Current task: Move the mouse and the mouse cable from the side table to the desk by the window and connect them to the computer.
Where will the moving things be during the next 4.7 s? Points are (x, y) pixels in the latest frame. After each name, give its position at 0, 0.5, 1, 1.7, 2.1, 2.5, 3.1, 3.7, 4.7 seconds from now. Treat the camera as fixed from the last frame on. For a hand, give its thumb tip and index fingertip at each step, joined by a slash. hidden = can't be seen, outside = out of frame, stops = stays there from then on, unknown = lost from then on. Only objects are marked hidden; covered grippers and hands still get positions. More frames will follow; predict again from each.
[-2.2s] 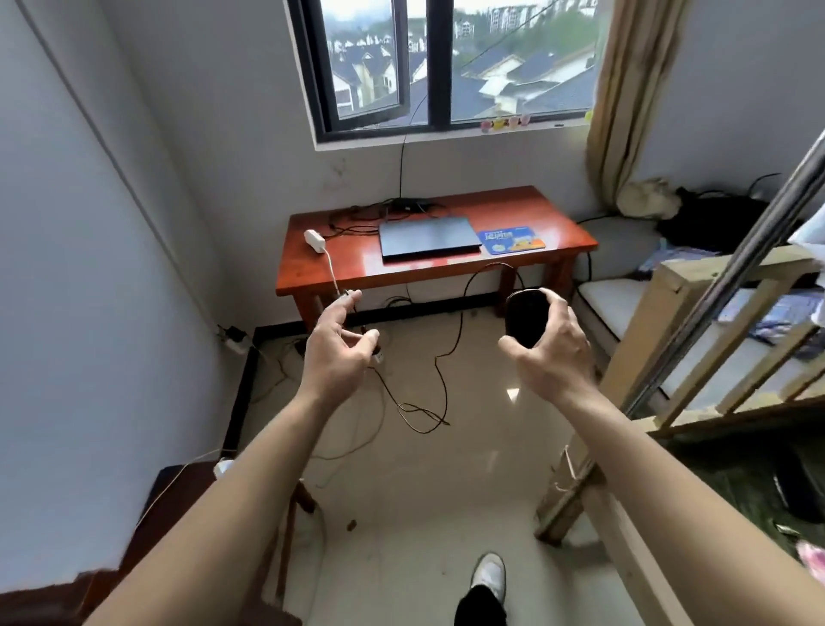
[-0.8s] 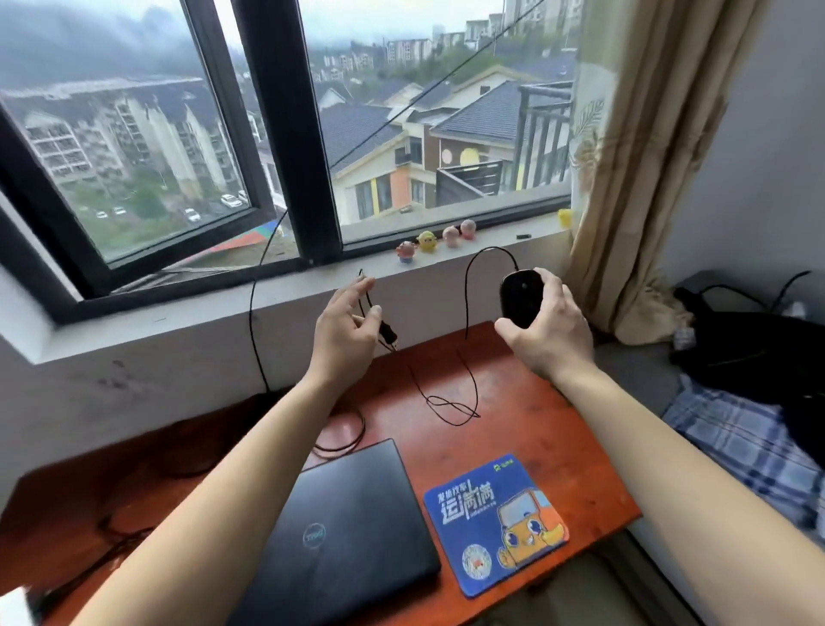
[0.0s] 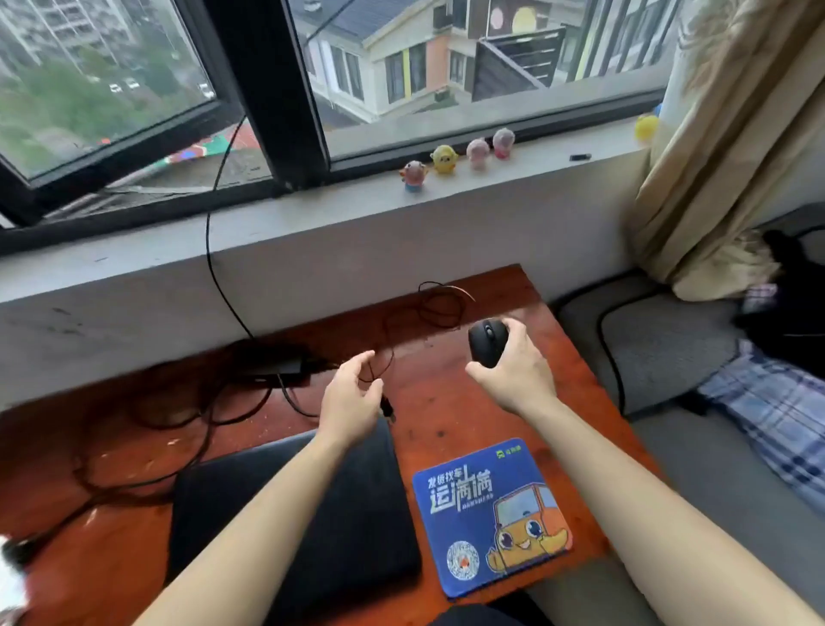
black computer mouse: (489, 343) (480, 508) (481, 513) (488, 530) stops
thin black mouse cable with USB plug: (406, 316) (394, 366) (395, 358) (281, 426) (202, 454) (140, 454) (131, 494) (131, 506) (122, 523)
left hand: (377, 384)/(372, 356) (378, 519)/(381, 486) (363, 492)/(356, 454) (243, 497)/(253, 473) (142, 525)/(152, 506) (84, 555)/(86, 548) (124, 569)/(119, 577) (126, 618)/(139, 587) (148, 586)/(157, 572)
right hand: (469, 366)/(504, 327) (464, 529)/(495, 486) (467, 513)/(504, 468) (342, 381)/(338, 388) (255, 419)/(252, 452) (175, 418)/(182, 416) (185, 486)/(197, 459) (192, 545)/(202, 518) (195, 548)/(203, 520)

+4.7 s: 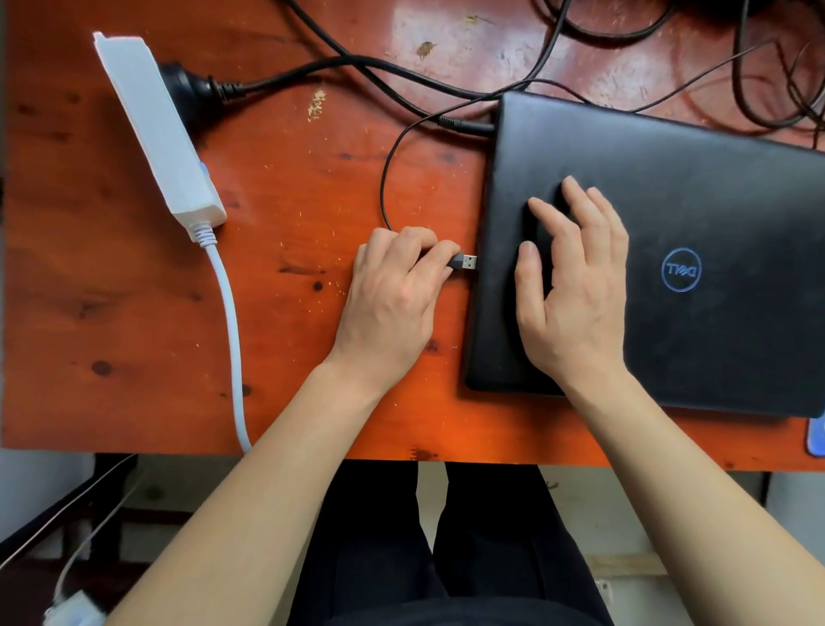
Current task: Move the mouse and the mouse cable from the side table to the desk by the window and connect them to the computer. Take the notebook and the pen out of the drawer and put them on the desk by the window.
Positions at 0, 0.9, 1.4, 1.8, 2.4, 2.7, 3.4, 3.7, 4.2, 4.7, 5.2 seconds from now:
thin black mouse cable with USB plug: (406, 132) (417, 127) (422, 123) (427, 120) (429, 157) (429, 157) (429, 157) (429, 157) hidden hidden hidden
left hand: (436, 263)/(443, 248) (451, 264)/(458, 249) (446, 264)/(445, 244) (449, 262)/(451, 242) (418, 266)/(390, 224) (391, 27)/outside unknown
right hand: (536, 242)/(546, 201) (535, 242)/(544, 201) (535, 242)/(545, 200) (535, 242)/(544, 202) (533, 254)/(544, 209) (810, 98)/outside unknown

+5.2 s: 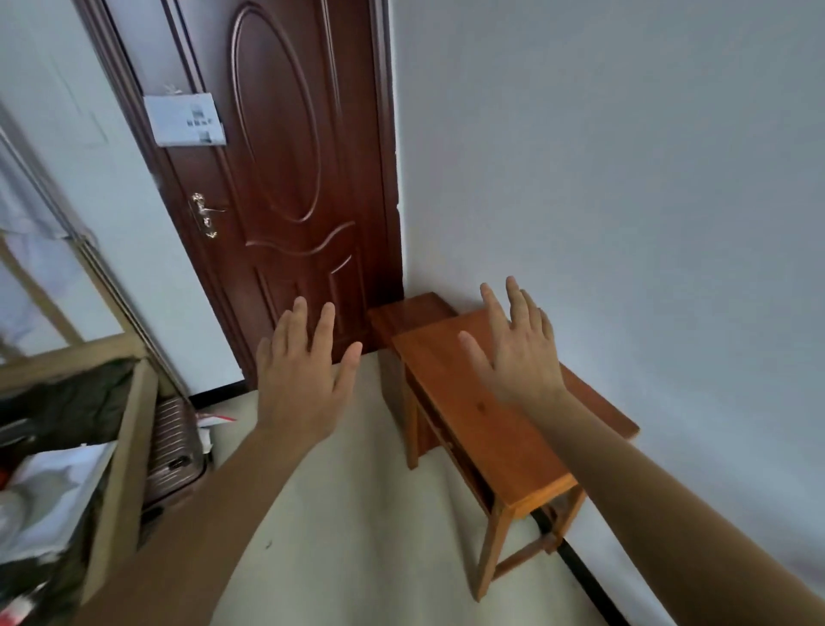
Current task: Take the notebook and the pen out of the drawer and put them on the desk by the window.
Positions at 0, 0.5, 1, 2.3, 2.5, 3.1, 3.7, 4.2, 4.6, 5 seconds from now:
wooden drawer: hidden hidden hidden (375, 317) (375, 317) (375, 317) (374, 326) (365, 346) stops
left hand: (351, 346)/(325, 310) (301, 226)/(289, 211) (358, 203)/(351, 190) (379, 235)/(387, 227) (377, 274)/(383, 266) (376, 322)/(372, 317) (374, 318)/(374, 323) (355, 345)/(353, 337) (355, 344)/(357, 334) (364, 351)/(361, 354)
right hand: (466, 329)/(485, 289) (375, 231)/(393, 205) (408, 214)/(424, 197) (399, 251)/(419, 245) (394, 286)/(411, 287) (389, 351)/(395, 371) (389, 360)/(400, 375) (373, 383)/(379, 396) (372, 379)/(386, 383) (390, 368)/(392, 385)

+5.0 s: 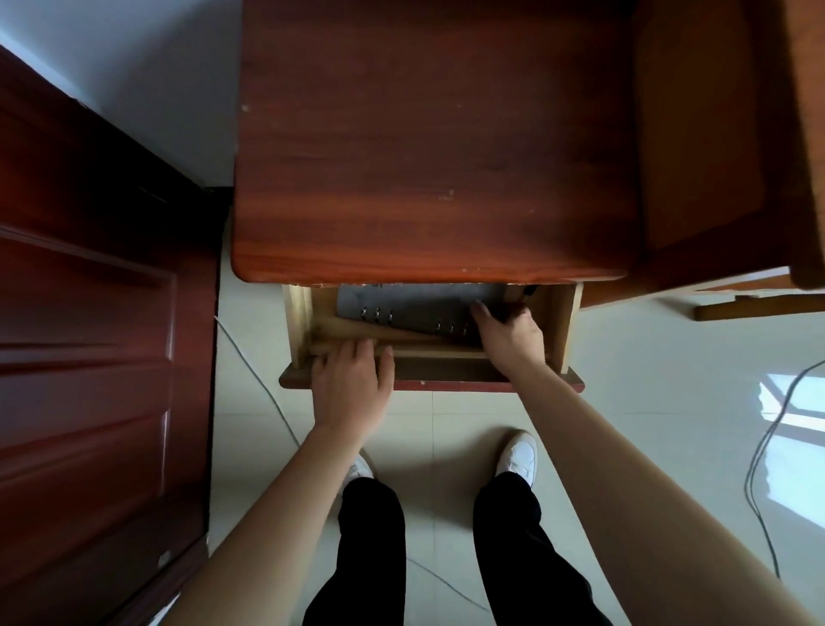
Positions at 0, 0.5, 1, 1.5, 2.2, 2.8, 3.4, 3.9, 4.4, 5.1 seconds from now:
wooden drawer: (431, 351) (431, 351) (431, 351) (431, 351) (431, 351) (431, 351) (433, 353) (434, 312) (430, 291) (353, 294)
grey ring-bound notebook: (419, 308) (421, 312) (464, 362) (463, 221) (453, 191) (453, 191) (453, 191) (453, 191) (453, 191) (427, 201)
black-capped pen: (526, 294) (526, 294) hidden hidden hidden (508, 311) (535, 395) (556, 341) (589, 286) (572, 310)
left hand: (385, 347)/(371, 354) (376, 361)/(331, 345) (361, 366)/(362, 360) (357, 366)/(356, 374) (355, 374)/(364, 369) (355, 371)/(356, 373) (353, 368)/(356, 376) (334, 330)/(321, 323) (343, 312)/(339, 281) (422, 275)/(421, 283)
right hand: (476, 298)/(502, 309) (477, 301)/(489, 307) (572, 368)/(541, 402) (594, 228)/(549, 253) (506, 333)/(531, 321) (495, 326)/(534, 291) (526, 399)/(521, 403) (545, 335)/(538, 318) (569, 303)/(561, 300) (566, 316)/(547, 304)

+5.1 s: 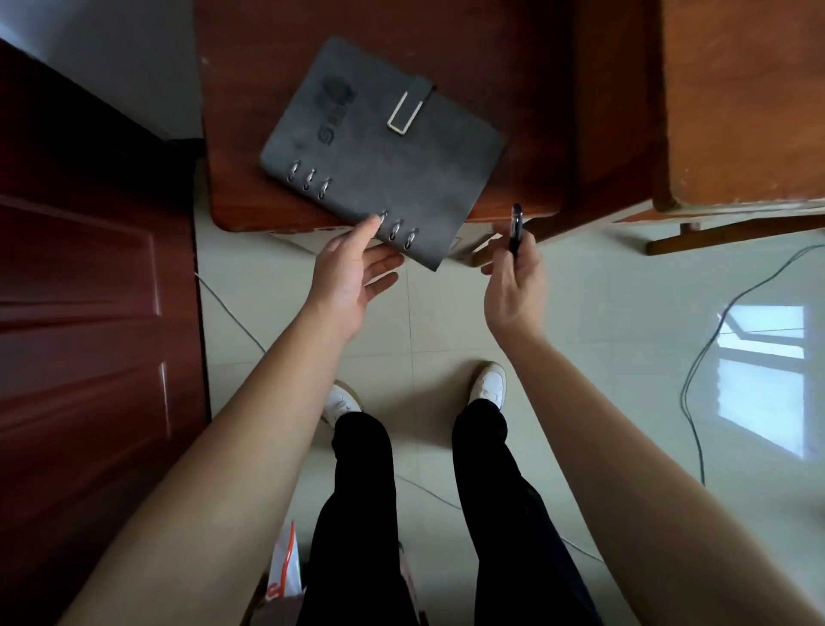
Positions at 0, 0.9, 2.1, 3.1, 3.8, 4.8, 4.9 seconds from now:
grey ring-bound notebook: (384, 151) (349, 218) outside outside outside outside outside
black-capped pen: (514, 245) (526, 205) hidden hidden hidden hidden outside
left hand: (381, 219)/(382, 226) (272, 270)/(261, 228) unknown
right hand: (505, 249)/(492, 240) (506, 183)/(487, 175) unknown

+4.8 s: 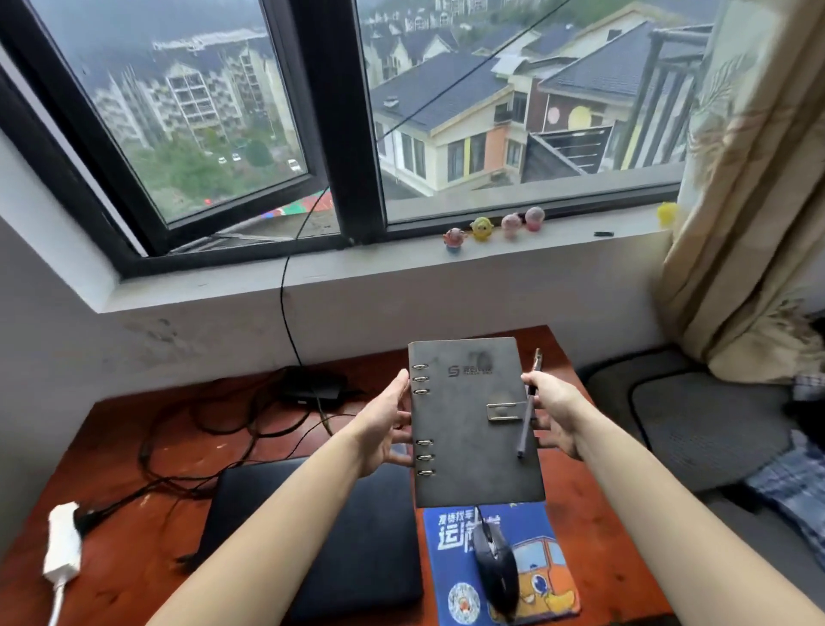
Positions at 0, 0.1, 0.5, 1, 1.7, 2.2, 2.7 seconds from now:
grey ring-bound notebook: (474, 421) (484, 410) (523, 427) stops
black-capped pen: (530, 403) (536, 391) (564, 410) (561, 414) (474, 427) (457, 432) (445, 413)
left hand: (409, 372)/(434, 391) (425, 362)/(450, 383) (478, 379)/(498, 404) (483, 384)/(501, 406) (413, 499)/(396, 458) (415, 508)/(399, 457) (414, 509)/(398, 457)
right hand: (521, 379)/(510, 390) (527, 371)/(517, 382) (560, 394)/(552, 403) (554, 399)/(550, 401) (465, 422)/(472, 417) (451, 430)/(460, 419) (450, 355)/(454, 340)

